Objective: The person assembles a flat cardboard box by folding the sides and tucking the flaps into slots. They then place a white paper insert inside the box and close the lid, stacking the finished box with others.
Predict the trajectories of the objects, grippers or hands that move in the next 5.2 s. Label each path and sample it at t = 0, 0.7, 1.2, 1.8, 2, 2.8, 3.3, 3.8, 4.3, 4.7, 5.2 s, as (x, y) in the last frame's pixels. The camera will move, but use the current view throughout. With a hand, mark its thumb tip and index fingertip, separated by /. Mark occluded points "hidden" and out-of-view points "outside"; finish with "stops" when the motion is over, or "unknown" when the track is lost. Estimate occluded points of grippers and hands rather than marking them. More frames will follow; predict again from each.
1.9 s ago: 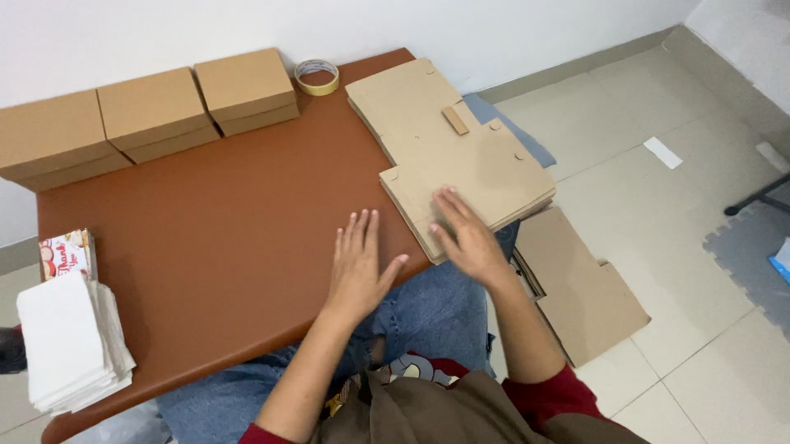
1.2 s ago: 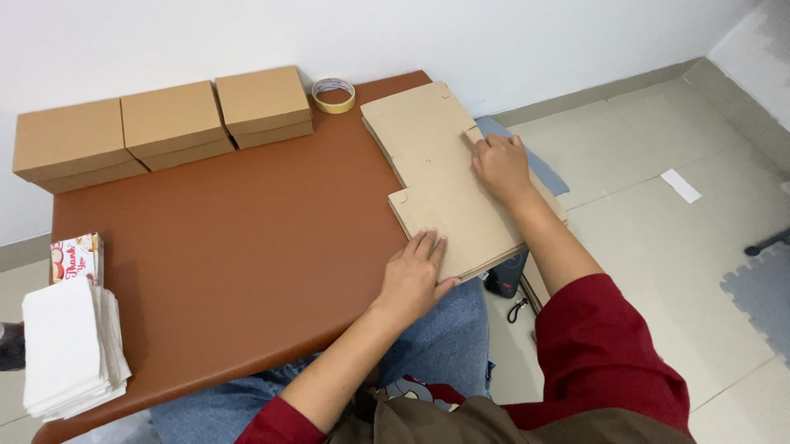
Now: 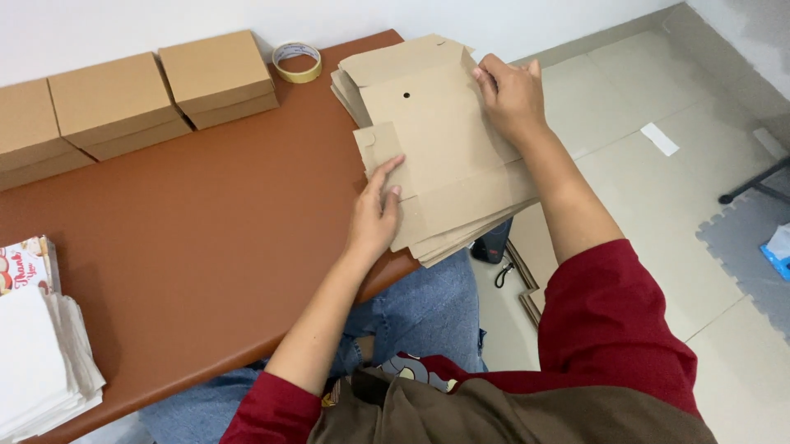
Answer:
flat cardboard box blank: (438, 136) (368, 175) (370, 179) (261, 282) (254, 288) (254, 281) (257, 278) (239, 272) (238, 267) (235, 260) (236, 251)
stack of flat cardboard blanks: (452, 191) (452, 191) (461, 163) (432, 160) (434, 155) (445, 152) (450, 143) stops
left hand: (394, 191)/(401, 159) (301, 220)/(306, 184) (312, 224)/(320, 192) (212, 366)/(209, 329) (204, 372)/(203, 336) (208, 366)/(205, 331) (218, 357)/(206, 322) (214, 347)/(186, 315) (208, 339)/(180, 310) (234, 347)/(186, 314) (220, 340)/(209, 337)
right hand: (480, 70)/(485, 86) (421, 145)/(426, 125) (472, 192)/(471, 160) (504, 142)/(499, 129) (508, 136)/(502, 126) (501, 141)/(523, 146) (505, 143)/(533, 144) (312, 289)/(288, 254) (279, 268)/(285, 218) (345, 374)/(311, 296) (345, 276)/(337, 266)

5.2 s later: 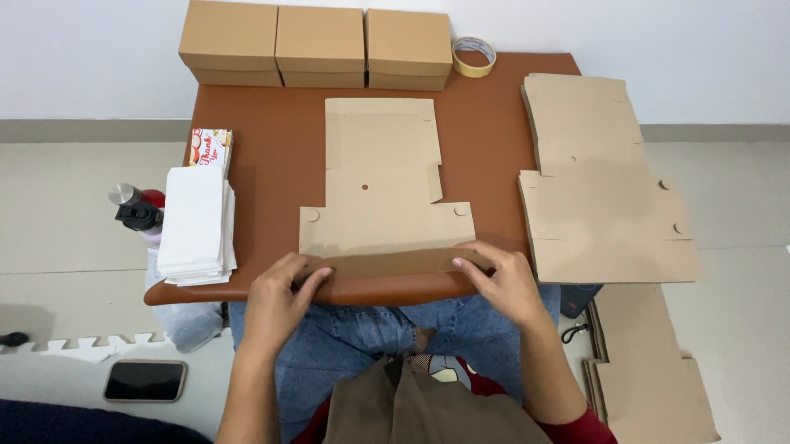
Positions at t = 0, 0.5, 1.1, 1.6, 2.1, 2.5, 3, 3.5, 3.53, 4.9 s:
left hand: (332, 272)/(322, 265) (328, 260)/(325, 232) (319, 251)/(321, 221) (325, 251)/(345, 232) (341, 236)/(341, 205) (340, 242)/(317, 219) (347, 237)/(335, 203) (353, 246)/(351, 214) (359, 260)/(352, 216) (323, 205)/(309, 203)
right hand: (457, 263)/(452, 251) (450, 250)/(445, 230) (319, 284)/(329, 232) (390, 230)/(416, 189) (409, 249)/(430, 195) (423, 251)/(461, 210) (426, 268)/(453, 208) (418, 260)/(444, 204) (418, 264)/(445, 205) (445, 195)/(450, 176)

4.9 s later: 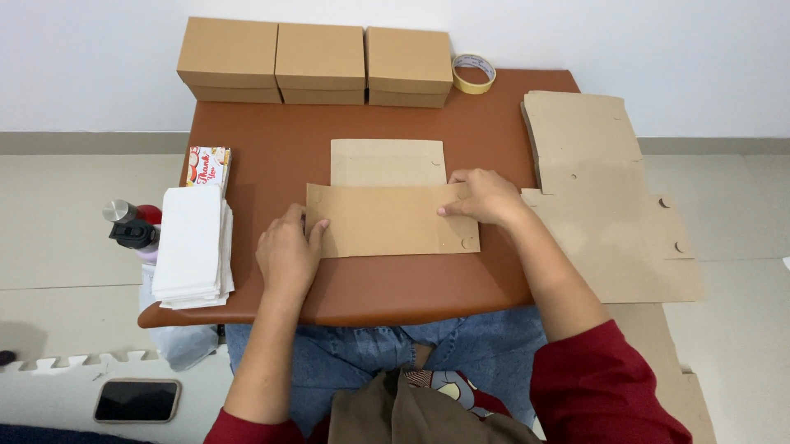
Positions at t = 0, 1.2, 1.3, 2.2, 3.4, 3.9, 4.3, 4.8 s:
flat cardboard box blank: (390, 207) (392, 208) (390, 208) (395, 230) (389, 230) (386, 232) (392, 230) (392, 220)
left hand: (322, 226)/(308, 223) (360, 270)/(336, 223) (361, 269)/(346, 227) (398, 253)/(381, 207) (399, 255)/(384, 215) (398, 254)/(382, 215) (423, 326)/(417, 252) (357, 279)/(368, 242)
right hand: (445, 215)/(450, 195) (375, 225)/(378, 188) (406, 221)/(411, 186) (401, 299)/(407, 266) (404, 207)/(423, 178) (407, 253)/(423, 213) (422, 293)/(424, 251) (439, 279)/(437, 249)

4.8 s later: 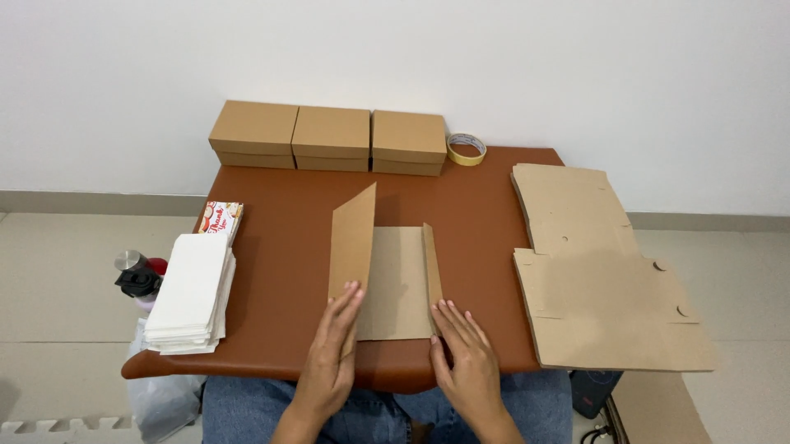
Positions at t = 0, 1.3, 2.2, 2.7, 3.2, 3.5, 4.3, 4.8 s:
flat cardboard box blank: (388, 274) (379, 283) (358, 279) (360, 281) (358, 281) (349, 273) (378, 241) (384, 253)
left hand: (349, 332)/(362, 292) (338, 331)/(328, 307) (339, 332)/(354, 293) (337, 333)/(353, 296) (345, 332)/(344, 285) (344, 328)/(330, 281) (433, 351)/(442, 314) (358, 348)/(378, 333)
right hand: (436, 339)/(433, 306) (465, 289)/(477, 267) (377, 316)/(382, 273) (371, 236)/(389, 208) (388, 345)/(402, 282) (416, 302)/(412, 290) (416, 259)/(417, 245) (452, 325)/(443, 323)

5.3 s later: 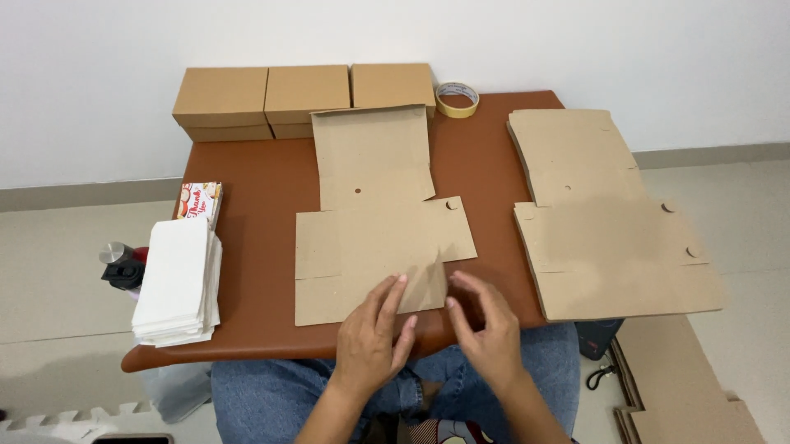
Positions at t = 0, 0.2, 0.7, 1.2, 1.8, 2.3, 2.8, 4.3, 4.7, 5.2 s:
left hand: (414, 317)/(404, 279) (415, 319)/(415, 282) (409, 302)/(408, 297) (413, 286)/(412, 257) (415, 286)/(407, 254) (416, 286)/(408, 261) (352, 318)/(286, 294) (361, 288)/(299, 247) (368, 290)/(362, 260) (369, 254)/(357, 222)
right hand: (451, 301)/(455, 276) (435, 322)/(428, 303) (436, 296)/(422, 275) (428, 285)/(456, 240) (423, 285)/(413, 246) (409, 245)/(407, 216) (410, 290)/(411, 251) stops

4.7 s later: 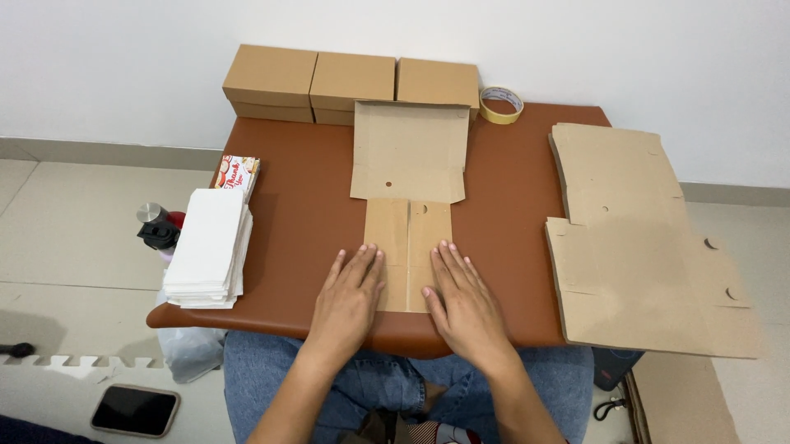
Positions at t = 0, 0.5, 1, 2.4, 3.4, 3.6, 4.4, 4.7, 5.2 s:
flat cardboard box blank: (409, 210) (407, 210) (407, 210) (411, 247) (413, 245) stops
left hand: (385, 283)/(383, 253) (390, 248)/(382, 215) (402, 233)/(384, 198) (406, 237)/(384, 201) (408, 220)/(385, 177) (414, 192)/(384, 157) (388, 179)/(386, 155) stops
right hand: (422, 292)/(433, 254) (421, 293)/(432, 254) (398, 321)/(421, 258) (421, 366)/(427, 301) (419, 364)/(427, 301) (428, 356)/(427, 303) (435, 242)/(438, 226) (442, 222)/(437, 217) (431, 219)/(435, 178)

